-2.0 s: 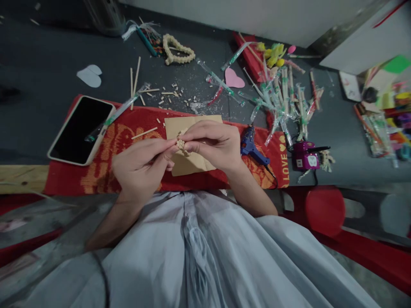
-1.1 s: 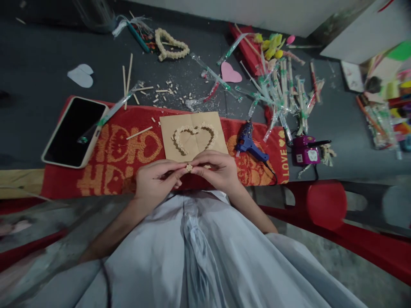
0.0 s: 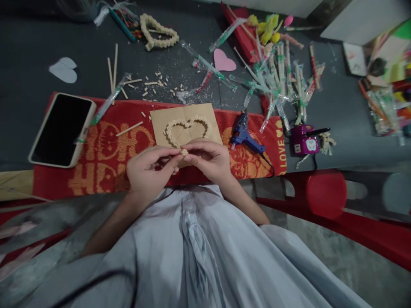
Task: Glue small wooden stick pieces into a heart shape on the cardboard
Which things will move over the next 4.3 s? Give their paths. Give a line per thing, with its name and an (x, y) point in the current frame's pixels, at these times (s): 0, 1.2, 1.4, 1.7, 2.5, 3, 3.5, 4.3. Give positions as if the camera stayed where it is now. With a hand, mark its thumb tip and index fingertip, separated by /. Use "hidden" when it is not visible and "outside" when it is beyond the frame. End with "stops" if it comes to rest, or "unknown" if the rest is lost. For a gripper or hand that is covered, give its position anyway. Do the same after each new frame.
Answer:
small cluster of wooden stick pieces: (184, 153) (184, 150) (184, 150) (186, 146) (186, 141) (185, 143) (195, 141) (205, 136)
left hand: (181, 155)/(180, 152) (186, 150)/(182, 148) (184, 148)/(179, 146) (184, 144)/(175, 136) (182, 147)/(183, 138) (172, 141)/(176, 136) (133, 74)/(132, 72) (137, 31)/(126, 46)
right hand: (182, 158)/(178, 152) (186, 153)/(179, 153) (186, 152)/(179, 154) (188, 146)/(180, 151) (186, 140)/(183, 149) (187, 143)/(180, 147) (197, 140)/(188, 144) (208, 134)/(198, 140)

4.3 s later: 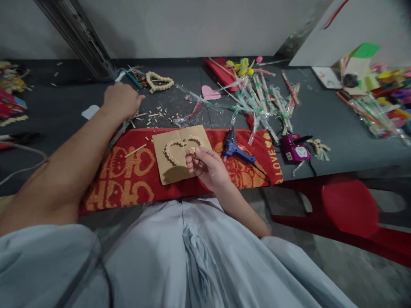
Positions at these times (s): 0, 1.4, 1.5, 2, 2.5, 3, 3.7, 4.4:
small cluster of wooden stick pieces: (192, 151) (172, 150) (172, 151) (168, 158) (163, 163) (163, 167) (168, 164) (194, 160)
left hand: (146, 84)/(138, 93) (147, 142)/(146, 149) (130, 135)/(127, 137) (137, 143)/(134, 127) (163, 165)/(162, 161) (160, 167)/(163, 169) (154, 161)/(156, 163) (151, 124)/(142, 112)
right hand: (193, 149)/(188, 154) (170, 148)/(170, 153) (170, 150)/(168, 153) (169, 161)/(166, 159) (162, 167)/(159, 161) (162, 172)/(157, 166) (165, 166)/(161, 162) (191, 162)/(190, 158)

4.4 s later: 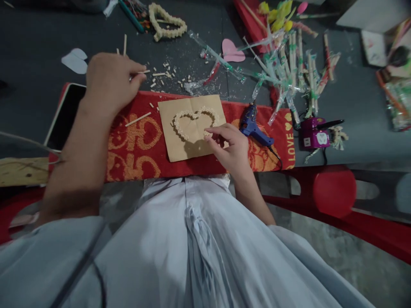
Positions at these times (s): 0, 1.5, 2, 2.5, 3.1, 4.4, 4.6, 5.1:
small cluster of wooden stick pieces: (209, 135) (195, 142) (200, 146) (208, 144) (205, 144) (205, 139) stops
left hand: (153, 85)/(141, 67) (182, 143)/(181, 145) (143, 130)/(131, 147) unknown
right hand: (206, 137)/(203, 133) (198, 142)/(197, 142) (202, 147)/(201, 147) (208, 145)/(209, 146) (203, 141)/(209, 143) (216, 138)/(207, 135) stops

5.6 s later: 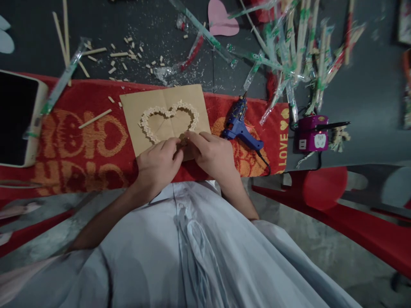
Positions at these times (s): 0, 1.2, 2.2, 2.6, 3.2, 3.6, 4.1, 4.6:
right hand: (194, 142)/(185, 137) (194, 142)/(186, 137) (194, 142)/(186, 136) (196, 152)/(190, 147) (192, 154)/(187, 149) stops

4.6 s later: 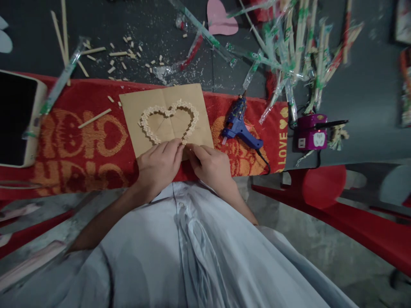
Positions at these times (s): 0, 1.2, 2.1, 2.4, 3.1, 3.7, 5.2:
blue hot glue gun: (238, 126) (238, 126) (238, 126) (238, 127) (280, 112) (290, 139) (225, 162)
right hand: (193, 154)/(186, 149) (193, 155)/(186, 149) (217, 146)/(218, 148) (240, 141)/(250, 123) (271, 137)/(268, 122) (275, 152)/(268, 158) (218, 172)/(212, 175)

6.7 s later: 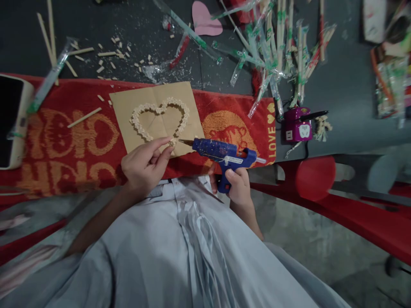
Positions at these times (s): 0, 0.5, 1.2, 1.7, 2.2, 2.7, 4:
blue hot glue gun: (225, 156) (222, 158) (221, 156) (234, 135) (219, 127) (222, 107) (222, 107)
right hand: (223, 170)/(210, 177) (221, 172)/(210, 182) (220, 170)/(210, 183) (228, 149)/(231, 139) (212, 137)/(207, 118) (181, 129)/(175, 128) (174, 130)/(176, 133)

